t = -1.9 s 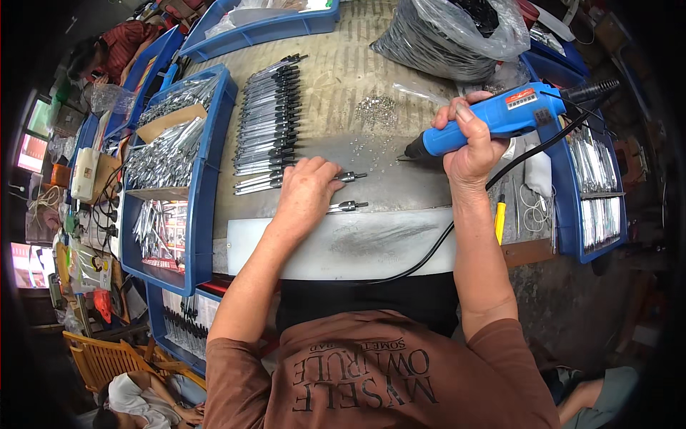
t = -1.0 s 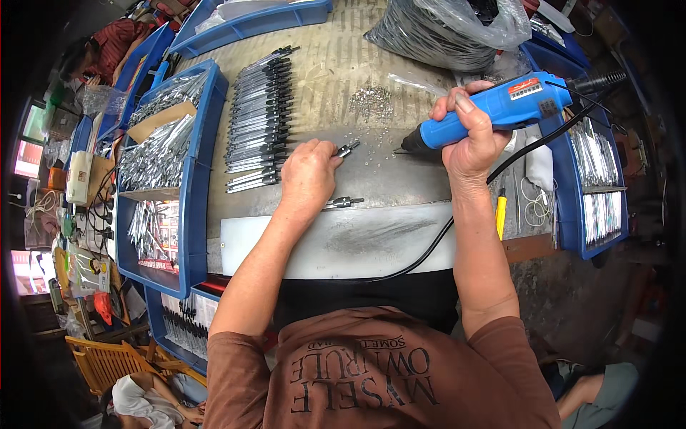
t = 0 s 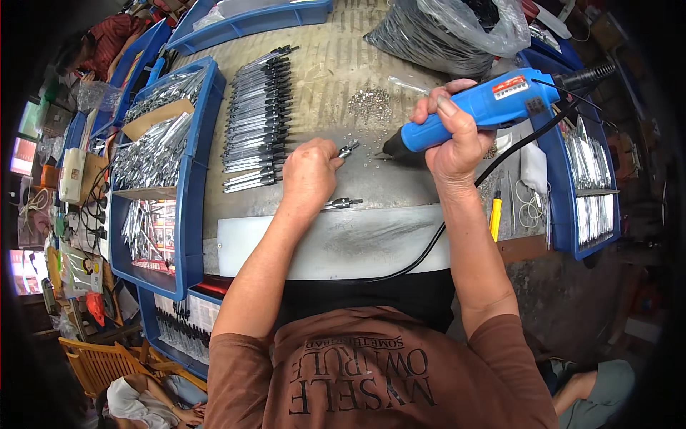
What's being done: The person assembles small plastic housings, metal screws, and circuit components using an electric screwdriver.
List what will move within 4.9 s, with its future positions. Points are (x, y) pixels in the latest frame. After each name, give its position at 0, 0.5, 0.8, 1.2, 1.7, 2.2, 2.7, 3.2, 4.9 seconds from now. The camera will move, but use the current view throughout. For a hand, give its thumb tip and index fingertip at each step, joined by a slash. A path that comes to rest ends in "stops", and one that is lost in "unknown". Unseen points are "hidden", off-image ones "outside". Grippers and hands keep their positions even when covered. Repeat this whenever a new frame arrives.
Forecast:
blue electric screwdriver: (478, 109) (412, 80) (410, 81) (397, 76) (380, 71) (361, 74) (447, 88) (455, 92) (416, 70)
right hand: (446, 100)/(452, 82) (363, 97)/(378, 66) (363, 97)/(378, 64) unknown

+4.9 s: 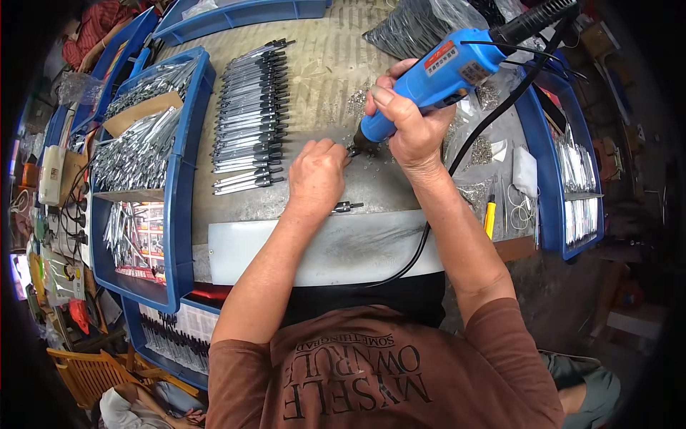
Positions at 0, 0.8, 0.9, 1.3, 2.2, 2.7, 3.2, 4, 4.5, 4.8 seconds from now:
blue electric screwdriver: (431, 77) (336, 49) (329, 56) (489, 118) (496, 123) (494, 121) (496, 122) stops
metal drawing compass with black head: (348, 153) (348, 164) (348, 166) (348, 171) (322, 196) stops
metal drawing compass with black head: (249, 187) (249, 187) (249, 187) (249, 187) (258, 183) (260, 187) (263, 188) (330, 165) (334, 158) (346, 160)
left hand: (346, 159)/(341, 159) (342, 157)/(342, 157) (342, 157)/(343, 156) (340, 176)/(337, 168) (265, 193)/(261, 184) (257, 193)/(253, 185) (259, 195)/(256, 186) (325, 171)/(323, 161) (329, 165)/(326, 156) (340, 164)/(336, 156)
right hand: (381, 91)/(397, 65) (312, 89)/(325, 71) (307, 98)/(322, 73) (452, 107)/(465, 85) (481, 107)/(483, 93) stops

